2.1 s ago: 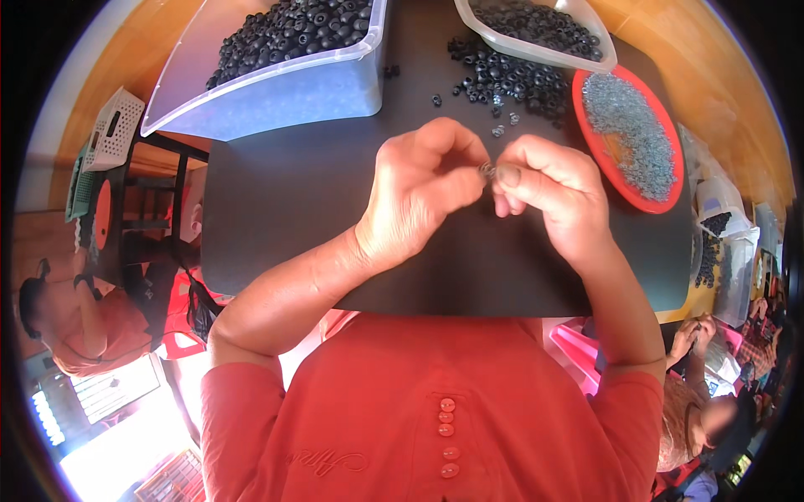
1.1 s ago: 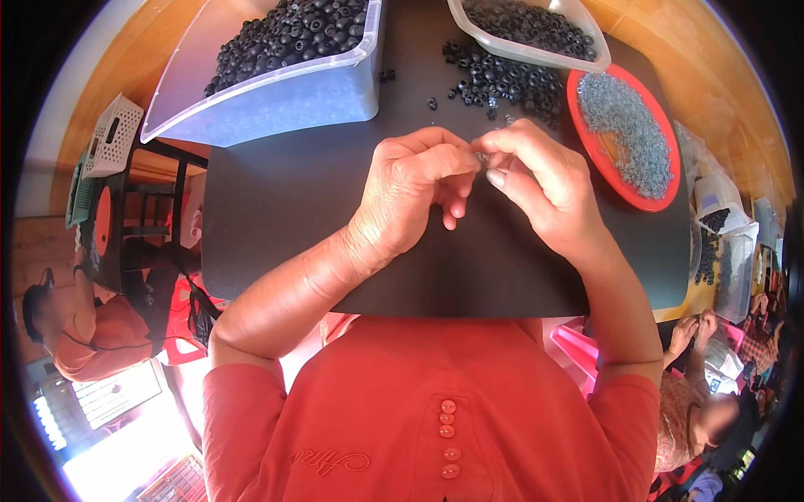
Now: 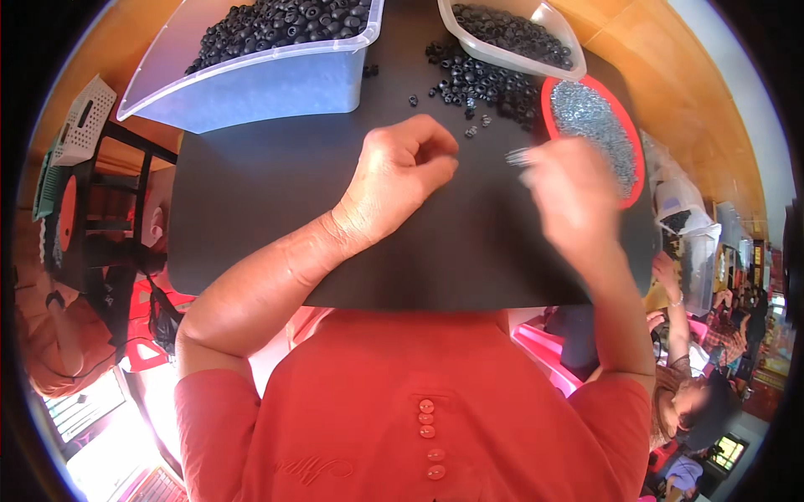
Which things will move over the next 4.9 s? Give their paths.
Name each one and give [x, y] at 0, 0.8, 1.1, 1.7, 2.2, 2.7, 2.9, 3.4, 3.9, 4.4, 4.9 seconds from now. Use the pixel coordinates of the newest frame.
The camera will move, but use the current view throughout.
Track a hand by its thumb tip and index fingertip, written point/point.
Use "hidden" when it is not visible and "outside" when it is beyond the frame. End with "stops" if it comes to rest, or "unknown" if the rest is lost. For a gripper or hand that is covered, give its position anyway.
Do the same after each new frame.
small tangled clump of metal springs: [516, 157] [484, 158] [484, 158] [484, 158] [484, 158] [484, 158] [484, 158] hidden hidden hidden hidden
small tangled clump of metal springs: hidden hidden hidden hidden hidden hidden [479, 107] [463, 134] [465, 142] stops
left hand: [447, 162]/[449, 150] [455, 175]/[455, 166] [455, 177]/[457, 168] [453, 181]/[457, 174] [457, 170]/[458, 163] [452, 157]/[454, 152] [449, 132]/[449, 131] [445, 124]/[455, 130] [446, 129]/[459, 135] [449, 141]/[461, 142] [448, 142]/[458, 142]
right hand: [548, 172]/[539, 159] [503, 136]/[496, 124] [508, 116]/[502, 105] [497, 106]/[489, 94] [494, 106]/[489, 97] [487, 109]/[480, 98] [493, 109]/[491, 100] [480, 138]/[475, 126] [483, 142]/[479, 130] [485, 145]/[475, 133] [476, 145]/[469, 136]

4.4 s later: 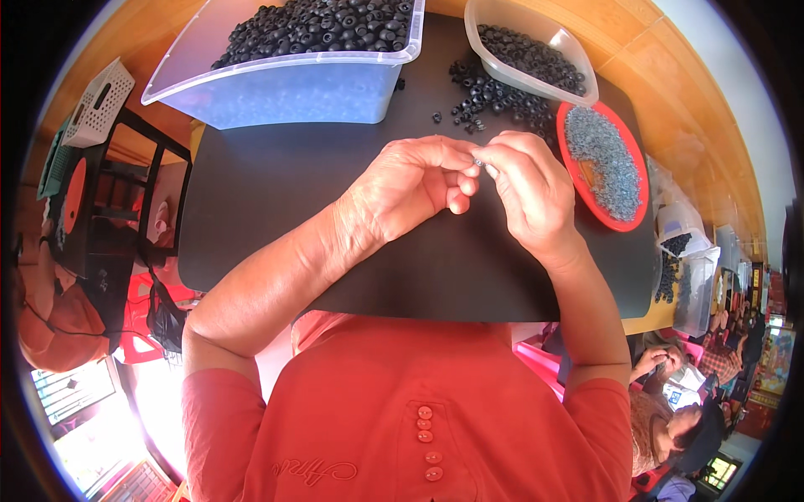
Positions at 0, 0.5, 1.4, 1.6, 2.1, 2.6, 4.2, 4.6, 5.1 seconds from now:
small tangled clump of metal springs: [479, 163] [476, 163] [472, 165] [472, 167] [470, 174] [476, 164] [488, 158] [513, 141] [514, 144]
left hand: [464, 157]/[476, 158] [463, 158]/[472, 158] [461, 160]/[461, 155] [460, 164]/[461, 157] [462, 170]/[460, 164] [462, 163]/[463, 157] [479, 152]/[482, 161] [500, 131]/[501, 143] [506, 138]/[505, 153]
right hand: [498, 162]/[490, 151] [490, 162]/[484, 154] [483, 169]/[485, 160] [484, 172]/[486, 164] [486, 176]/[481, 162] [486, 167]/[482, 157] [505, 168]/[503, 151] [524, 149]/[530, 140] [523, 148]/[528, 142]

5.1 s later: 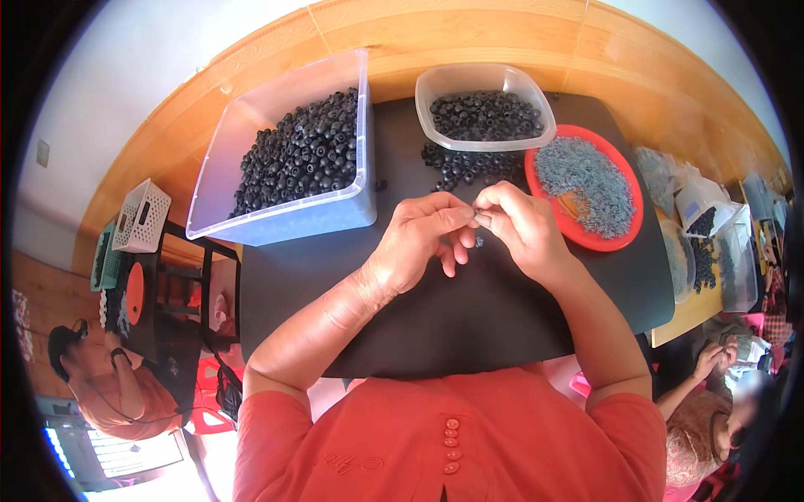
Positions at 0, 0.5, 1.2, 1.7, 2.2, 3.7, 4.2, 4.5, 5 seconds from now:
right hand: [486, 213]/[487, 207] [479, 220]/[482, 212] [480, 210]/[475, 216] [487, 203]/[481, 218] [481, 211]/[474, 218] [485, 226]/[478, 215] stops

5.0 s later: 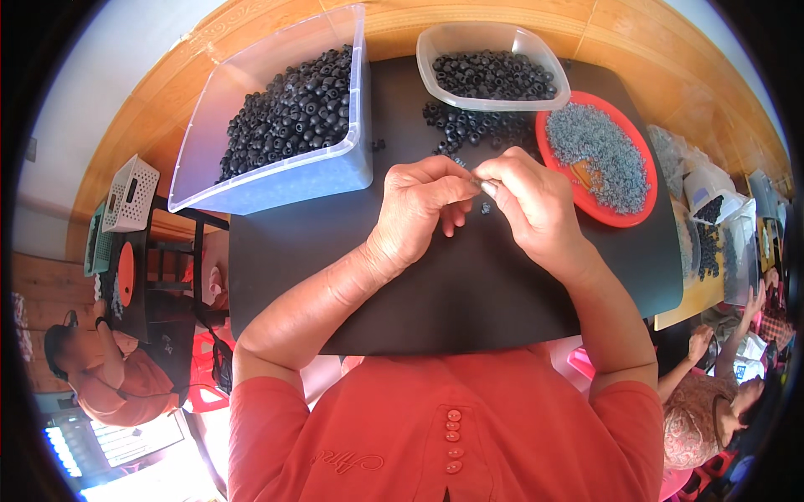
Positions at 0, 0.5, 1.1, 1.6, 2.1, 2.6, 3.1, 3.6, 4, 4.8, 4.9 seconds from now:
small tangled clump of metal springs: [480, 182] [472, 182] [479, 185] [482, 186] [490, 182] [478, 188] [482, 173] [479, 165] [479, 174] stops
left hand: [470, 183]/[473, 189] [466, 190]/[467, 195] [465, 173]/[470, 188] [471, 187]/[475, 202] [475, 178]/[475, 195] [464, 177]/[468, 189] [473, 174]/[475, 172] [468, 174]/[472, 166] [473, 171]/[473, 169] [478, 177]/[480, 177] [475, 176]/[477, 177]
right hand: [499, 182]/[489, 174] [496, 195]/[481, 172] [505, 188]/[487, 170] [492, 199]/[486, 177] [507, 182]/[490, 169] [498, 186]/[485, 172] outside [517, 193]/[515, 185] [490, 172]/[480, 165] [493, 168]/[489, 161] [490, 175]/[485, 168]

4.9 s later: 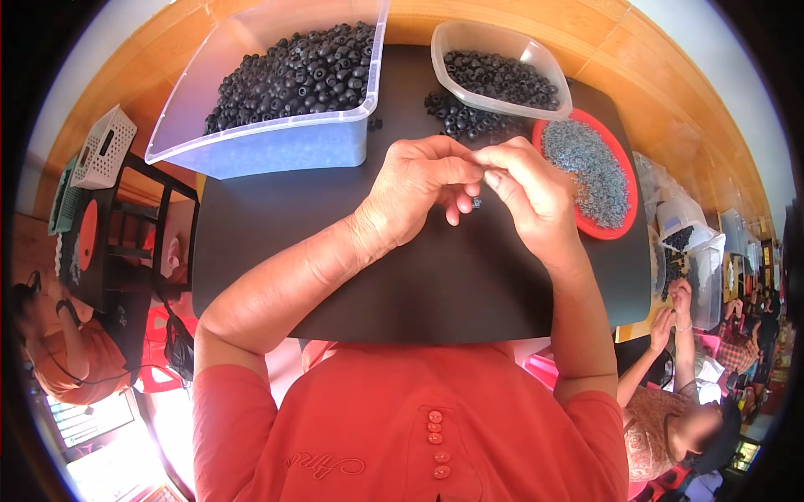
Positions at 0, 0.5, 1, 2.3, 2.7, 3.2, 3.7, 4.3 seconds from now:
left hand: [476, 168]/[477, 170] [474, 171]/[476, 174] [473, 172]/[472, 179] [458, 169]/[472, 162] [474, 161]/[468, 172] [463, 163]/[463, 184] [464, 169]/[469, 148] [463, 179]/[458, 173]
right hand: [493, 169]/[490, 161] [493, 173]/[491, 165] [497, 177]/[484, 159] [478, 169]/[466, 167] [490, 168]/[483, 156] [486, 176]/[478, 160] [482, 164]/[476, 166] [487, 175]/[483, 166]

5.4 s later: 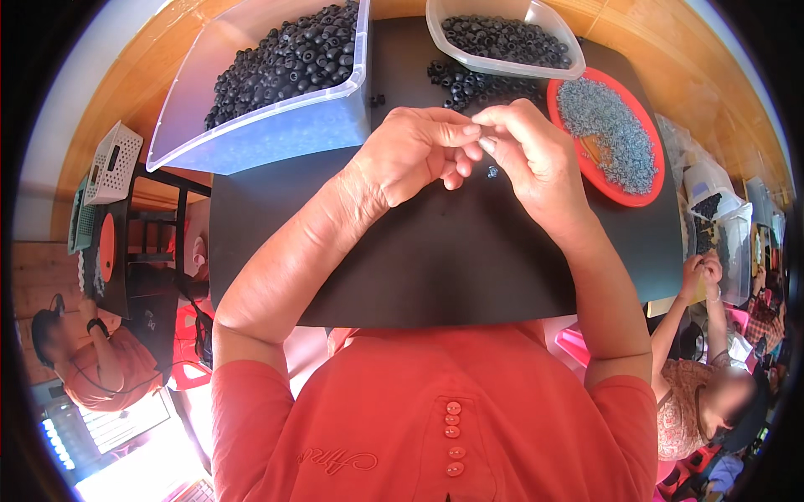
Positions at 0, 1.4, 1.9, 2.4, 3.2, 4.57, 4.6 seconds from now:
small tangled clump of metal springs: [481, 133] [483, 132] [479, 132] [479, 134] [484, 151] [494, 139] [491, 139]
left hand: [473, 126]/[480, 137] [478, 139]/[478, 137] [463, 137]/[470, 129] [470, 144]/[475, 134] [472, 146]/[474, 145] [490, 133]/[490, 144] [489, 134]/[489, 144]
right hand: [495, 134]/[490, 125] [494, 134]/[496, 126] [487, 136]/[482, 131] [495, 130]/[481, 144] [496, 151]/[489, 135] [496, 146]/[507, 136] [496, 148]/[506, 137]

